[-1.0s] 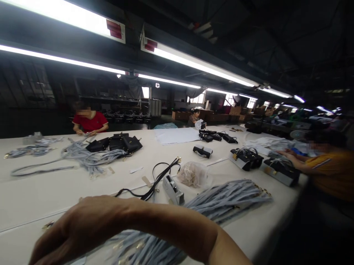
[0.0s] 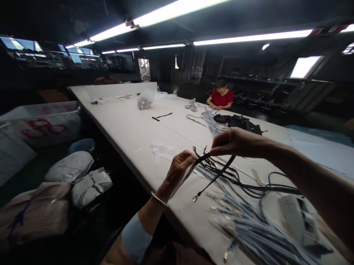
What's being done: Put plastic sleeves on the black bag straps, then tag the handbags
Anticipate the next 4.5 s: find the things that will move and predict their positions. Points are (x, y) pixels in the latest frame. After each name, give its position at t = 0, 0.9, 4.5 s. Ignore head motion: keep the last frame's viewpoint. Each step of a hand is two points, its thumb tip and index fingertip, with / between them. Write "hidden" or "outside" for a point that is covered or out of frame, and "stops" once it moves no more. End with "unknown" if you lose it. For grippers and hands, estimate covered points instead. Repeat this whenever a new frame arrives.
black bag strap with gold clasps: (213, 156) (211, 144) hidden
translucent plastic sleeve: (185, 177) (167, 177) hidden
left hand: (196, 156)/(196, 161) (175, 163)/(175, 166) (243, 238)/(245, 245)
right hand: (209, 153)/(216, 155) (252, 122)/(255, 132) (229, 196)/(233, 200)

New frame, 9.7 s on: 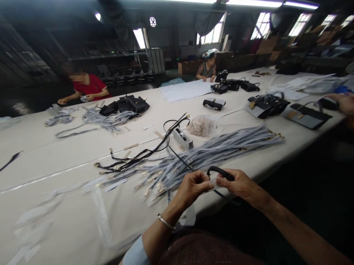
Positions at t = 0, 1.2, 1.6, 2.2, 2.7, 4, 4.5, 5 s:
black bag strap with gold clasps: (221, 172) (193, 180) (200, 194) (189, 167) (210, 146) (170, 203) (161, 171) (169, 177)
translucent plastic sleeve: (185, 219) (130, 262) (183, 197) (187, 184) (146, 222) (128, 235) (130, 240) outside
left hand: (216, 185)/(207, 186) (165, 196)/(182, 197) (178, 197)/(184, 197) unknown
right hand: (214, 179)/(219, 183) (207, 187)/(210, 192) (210, 194)/(212, 195) (193, 191)/(195, 193) (179, 186)/(182, 190) (163, 181)/(173, 188) (176, 190)/(165, 184) (175, 189)/(181, 188)

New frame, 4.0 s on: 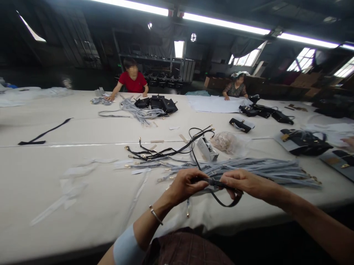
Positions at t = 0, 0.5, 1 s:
black bag strap with gold clasps: (221, 200) (212, 170) (219, 178)
translucent plastic sleeve: (180, 213) (181, 219) (162, 232)
left hand: (208, 183)/(209, 180) (218, 192)/(216, 190) (216, 189)/(214, 183)
right hand: (220, 179)/(221, 189) (224, 191)/(212, 183) (233, 189)/(230, 191)

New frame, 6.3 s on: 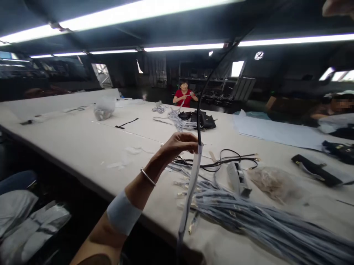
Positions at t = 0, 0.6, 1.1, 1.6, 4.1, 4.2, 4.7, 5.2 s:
black bag strap with gold clasps: (199, 118) (170, 103) (147, 107) (142, 136) hidden hidden hidden hidden
translucent plastic sleeve: (189, 195) (139, 185) (122, 170) (129, 161) hidden hidden hidden hidden
black bag strap with gold clasps: hidden hidden hidden hidden (194, 168) (194, 168) (185, 167) (175, 167)
translucent plastic sleeve: hidden hidden hidden hidden (134, 152) (134, 152) (135, 150) (142, 163)
left hand: (203, 146)/(201, 145) (155, 131)/(153, 131) (141, 111)/(140, 112) (157, 101)/(159, 102) (127, 179)/(126, 172) (126, 174)/(125, 168) (135, 154)/(138, 153) (156, 165)/(155, 167)

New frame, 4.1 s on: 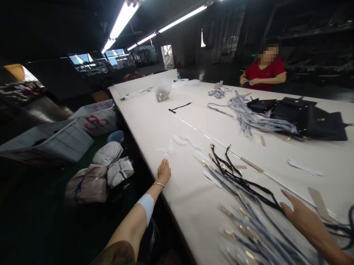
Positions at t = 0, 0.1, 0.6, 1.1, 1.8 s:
black bag strap with gold clasps: (260, 197) (260, 197) (245, 192) (228, 187) (218, 198)
translucent plastic sleeve: (180, 142) (180, 142) (180, 140) (185, 163) (189, 187)
left hand: (168, 169)/(169, 161) (168, 163)/(168, 156) (180, 144)/(183, 143) (201, 172)/(199, 174) (198, 169)/(193, 165)
right hand: (281, 203)/(281, 182) (266, 194)/(263, 174) unknown

